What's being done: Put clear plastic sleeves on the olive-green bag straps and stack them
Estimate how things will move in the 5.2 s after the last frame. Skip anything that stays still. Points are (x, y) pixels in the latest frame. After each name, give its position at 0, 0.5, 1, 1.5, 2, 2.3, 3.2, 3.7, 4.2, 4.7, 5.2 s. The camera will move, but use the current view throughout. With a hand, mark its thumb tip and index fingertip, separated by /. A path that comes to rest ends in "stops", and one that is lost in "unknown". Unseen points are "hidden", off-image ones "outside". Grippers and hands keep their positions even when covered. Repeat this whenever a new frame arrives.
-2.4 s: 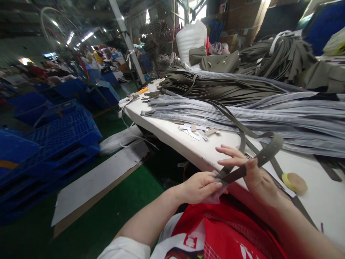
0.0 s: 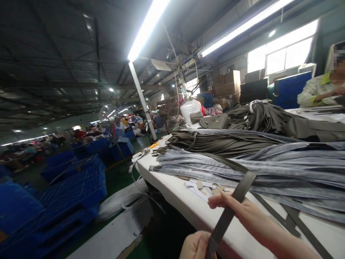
pair of olive-green straps: (249, 177) (243, 174) (249, 180) (249, 209) (231, 206) (228, 218) (230, 200) (230, 203) (233, 202) (234, 204) (224, 215)
clear plastic sleeve: (211, 248) (224, 236) (228, 232) (220, 255) (222, 226) (222, 229) (210, 240) (209, 240) (212, 239) (215, 235) (214, 234)
left hand: (209, 227)/(218, 251) (220, 214)/(229, 241) (223, 213)/(232, 237) (219, 232)/(224, 256) (223, 204)/(234, 228) (223, 209)/(232, 232) (236, 187)/(239, 203) (239, 184)/(242, 201) (246, 180)/(246, 196) (255, 177)/(253, 194) (252, 176)/(250, 194)
right hand: (219, 195)/(209, 204) (225, 190)/(214, 200) (236, 181)/(223, 188) (247, 173)/(239, 171) (221, 194)/(210, 202) (240, 171)/(229, 179) (234, 178)/(218, 188) (237, 175)/(221, 182) (243, 172)/(224, 178) (256, 165)/(235, 168) (254, 167)/(240, 163)

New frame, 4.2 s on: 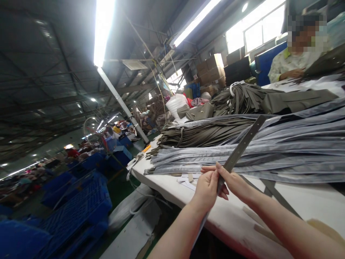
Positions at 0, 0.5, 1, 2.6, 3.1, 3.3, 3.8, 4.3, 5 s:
pair of olive-green straps: (218, 189) (219, 191) (210, 204) (210, 209) (225, 165) (222, 165) (216, 163) stops
clear plastic sleeve: (202, 227) (204, 224) (202, 223) (210, 209) (225, 165) (222, 165) (216, 163) stops
left hand: (218, 170)/(223, 183) (224, 166)/(228, 180) (221, 165)/(225, 181) (154, 154)/(157, 162) (145, 144)/(147, 145) unknown
right hand: (214, 163)/(203, 171) (223, 155)/(211, 159) (221, 157)/(214, 154) unknown

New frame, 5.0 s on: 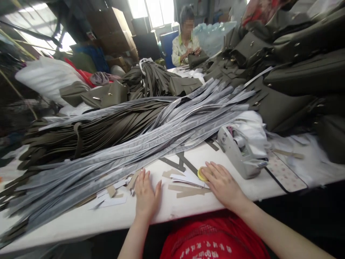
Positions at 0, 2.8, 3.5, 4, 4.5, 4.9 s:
clear plastic sleeve: hidden (247, 176) (162, 182) outside outside outside
left hand: (158, 182)/(149, 173) (241, 192)/(237, 185) unknown
right hand: (209, 181)/(202, 170) (248, 210)/(241, 212) (252, 120)/(250, 126) unknown

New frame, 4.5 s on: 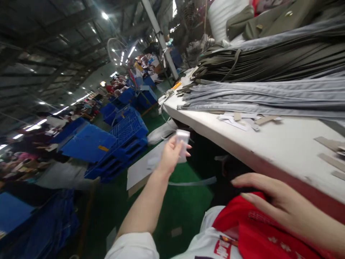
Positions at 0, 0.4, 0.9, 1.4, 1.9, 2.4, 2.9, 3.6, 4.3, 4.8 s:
clear plastic sleeve: (182, 146) (236, 186) (240, 180) (240, 185) (269, 171) (263, 173) (256, 171) (249, 170) (266, 187) (255, 173)
left hand: (182, 141)/(182, 139) (236, 188)/(237, 183) (239, 191)/(240, 194) (222, 194)/(223, 200) (263, 188)/(270, 183) (266, 181)/(260, 166) (258, 172)/(246, 153) (247, 169)/(258, 172) (265, 194)/(252, 203) (270, 188)/(267, 197)
right hand: (238, 197)/(229, 186) (251, 167)/(239, 155) (246, 173)/(233, 168) (259, 163)/(249, 161) (252, 179)/(243, 180) (257, 179)/(244, 183) (255, 179)/(248, 184) (265, 172)/(258, 163) (261, 179)/(267, 186) (262, 179)/(266, 188)

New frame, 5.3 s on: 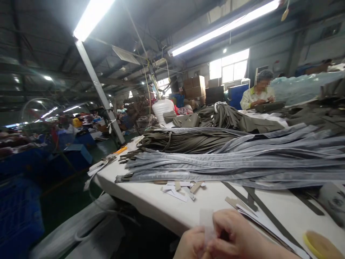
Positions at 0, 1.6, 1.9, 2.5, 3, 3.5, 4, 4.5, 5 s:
clear plastic sleeve: (207, 227) (191, 188) (190, 187) (170, 189) outside outside outside outside outside
pair of olive-green straps: hidden (195, 147) (210, 149) (241, 164) (240, 207) (237, 198) (240, 196) (232, 196) (226, 188)
left hand: (215, 251)/outside (193, 181)/(200, 190) (185, 159)/(191, 163) (167, 165)/(168, 165) (171, 256)/outside outside outside outside outside
right hand: (213, 245)/(221, 246) (199, 150)/(199, 148) (210, 175)/(205, 172) (287, 161)/(310, 169) outside (233, 242)/(227, 229) (232, 245)/(226, 233) outside outside

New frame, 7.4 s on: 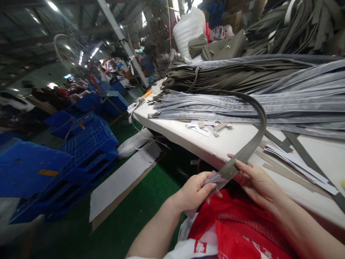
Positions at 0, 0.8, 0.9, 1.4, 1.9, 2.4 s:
clear plastic sleeve: (215, 183) (203, 172) (204, 168) (198, 166) (210, 154) (211, 152)
pair of olive-green straps: (262, 119) (253, 103) (246, 102) (242, 100) (242, 103) (256, 104)
left hand: (216, 186)/(220, 180) (201, 167)/(203, 179) (202, 161)/(206, 174) (201, 162)/(199, 174) (209, 146)/(208, 159) (210, 142)/(213, 156)
right hand: (234, 163)/(230, 158) (238, 113)/(231, 126) (222, 119)/(212, 133) (243, 95)/(230, 104) (228, 111)/(218, 123) (222, 113)/(209, 120)

